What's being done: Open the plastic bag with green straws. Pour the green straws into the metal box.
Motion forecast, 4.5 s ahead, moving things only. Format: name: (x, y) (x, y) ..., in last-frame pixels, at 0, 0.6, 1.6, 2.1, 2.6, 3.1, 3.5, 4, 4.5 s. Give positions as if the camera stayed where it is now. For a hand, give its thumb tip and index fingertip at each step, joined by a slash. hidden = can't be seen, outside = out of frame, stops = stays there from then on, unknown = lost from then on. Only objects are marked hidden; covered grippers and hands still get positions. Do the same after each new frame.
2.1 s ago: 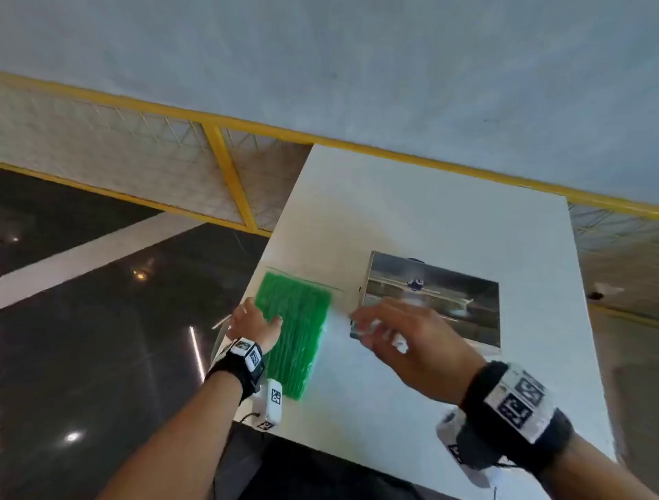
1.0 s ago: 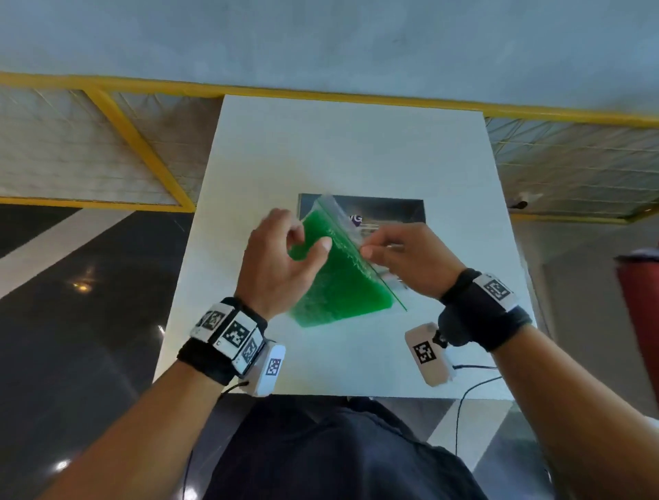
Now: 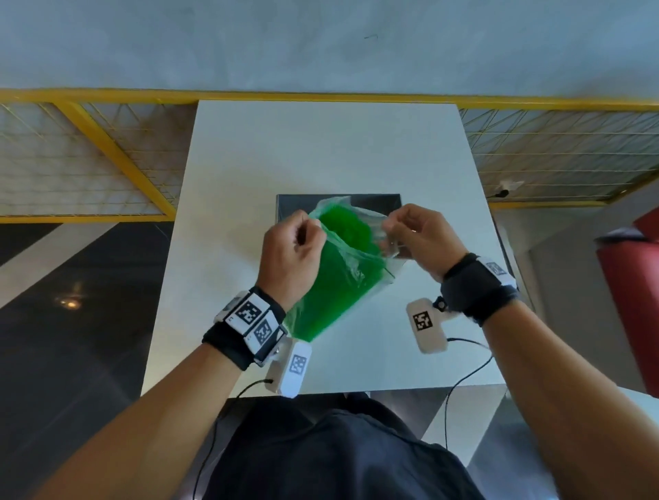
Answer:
clear plastic zip bag: (342, 263) (364, 252) (358, 228) (335, 236) (331, 228) (332, 232) (317, 232) (340, 216) (338, 215)
bunch of green straws: (338, 268) (363, 250) (359, 198) (339, 206) (338, 197) (339, 220) (324, 231) (348, 217) (350, 214)
left hand: (318, 223)/(312, 245) (344, 292)/(315, 212) (351, 241)/(339, 190) (314, 210)/(324, 177) (313, 187)/(313, 171) (319, 203)/(330, 193) (316, 200)/(330, 205) (345, 192)/(332, 197) (341, 192)/(338, 208)
right hand: (384, 223)/(388, 228) (392, 207)/(384, 197) (362, 207)/(353, 186) (353, 217)/(338, 189) (344, 216)/(330, 203) (341, 215)/(326, 220) (327, 232)/(301, 220) (345, 219)/(326, 206) (334, 220)/(313, 208)

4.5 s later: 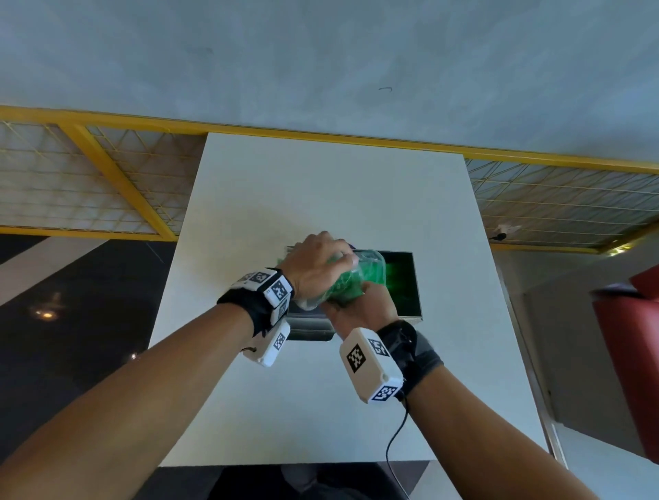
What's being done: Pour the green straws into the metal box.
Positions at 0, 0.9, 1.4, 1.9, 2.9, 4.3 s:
clear plastic zip bag: (350, 276) (329, 271) (328, 273) (317, 275) (312, 280) (303, 270)
bunch of green straws: (362, 276) (342, 276) (347, 285) (337, 283) (329, 284) (325, 276)
left hand: (356, 257)/(350, 269) (312, 261)/(319, 255) (316, 266)/(311, 256) (300, 265)/(300, 250) (285, 290)/(285, 274) (284, 260)/(284, 254)
right hand: (345, 280)/(323, 265) (354, 254)/(342, 289) (335, 301)/(333, 257) (336, 304)/(333, 266) (328, 301)/(327, 281) (326, 298)/(324, 268)

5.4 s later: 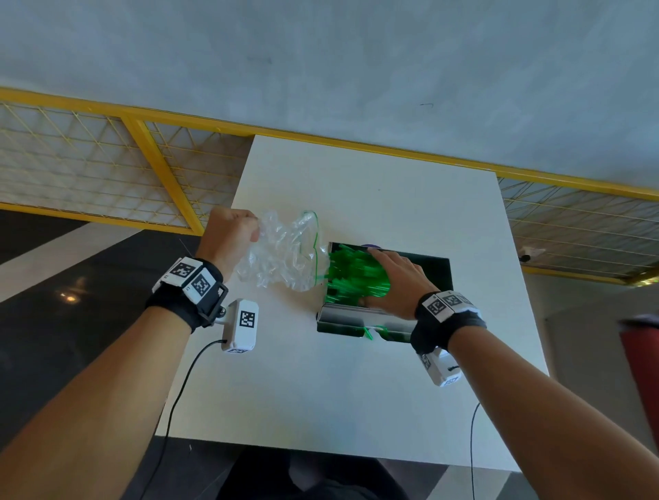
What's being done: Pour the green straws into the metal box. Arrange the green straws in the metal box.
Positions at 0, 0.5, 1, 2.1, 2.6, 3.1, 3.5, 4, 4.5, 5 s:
clear plastic zip bag: (285, 252) (258, 255) (263, 266) (278, 256) stops
left hand: (253, 231)/(261, 240) (225, 241)/(230, 243) (237, 256)/(237, 266) (327, 257)/(330, 252) (331, 252)/(329, 255) (330, 246)/(335, 237) (350, 259)/(338, 257) (335, 250)/(331, 238) stops
right hand: (359, 298)/(369, 246) (375, 266)/(376, 250) (376, 276)/(376, 262) (386, 289)/(386, 269) (387, 286)/(382, 263) (392, 295)/(385, 263) (391, 288)/(383, 261) (377, 293)/(374, 289) (369, 306)/(360, 303) (367, 303)/(369, 286)

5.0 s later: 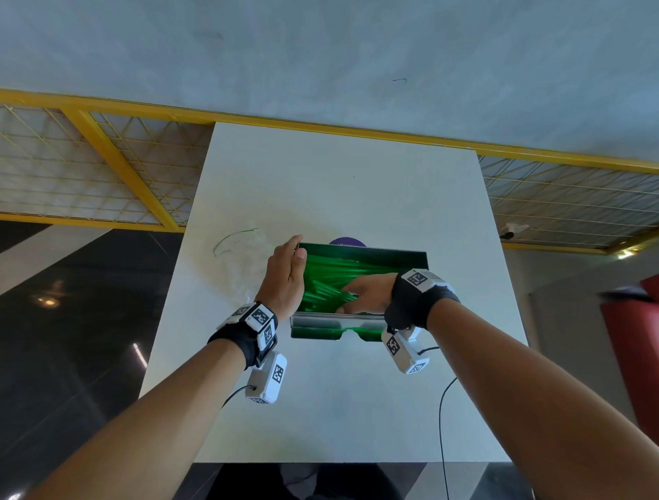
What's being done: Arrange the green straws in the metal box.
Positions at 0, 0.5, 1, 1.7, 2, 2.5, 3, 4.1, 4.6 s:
right hand: (340, 306)/(344, 285) (332, 289)/(327, 267) (373, 287)/(333, 272) (365, 278)/(366, 262) (361, 298)/(348, 307) (365, 290)/(348, 274) (358, 287)/(353, 277) (371, 290)/(358, 281) (380, 298)/(369, 308)

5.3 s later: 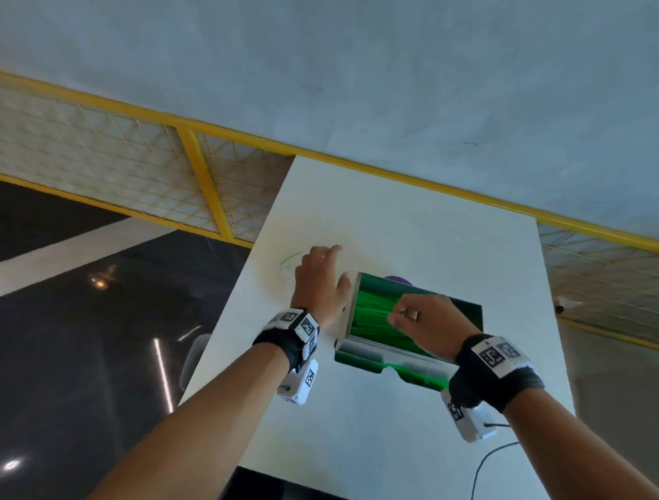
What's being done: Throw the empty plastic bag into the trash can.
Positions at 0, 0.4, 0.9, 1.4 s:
clear plastic zip bag: (291, 270) (311, 284) (291, 249) (286, 238)
left hand: (347, 273)/(337, 246) (294, 296)/(288, 282) (287, 241)/(261, 220) (249, 212)/(264, 202)
right hand: (391, 314)/(396, 324) (322, 301)/(313, 302) (297, 270)/(275, 275) (274, 255)/(270, 248)

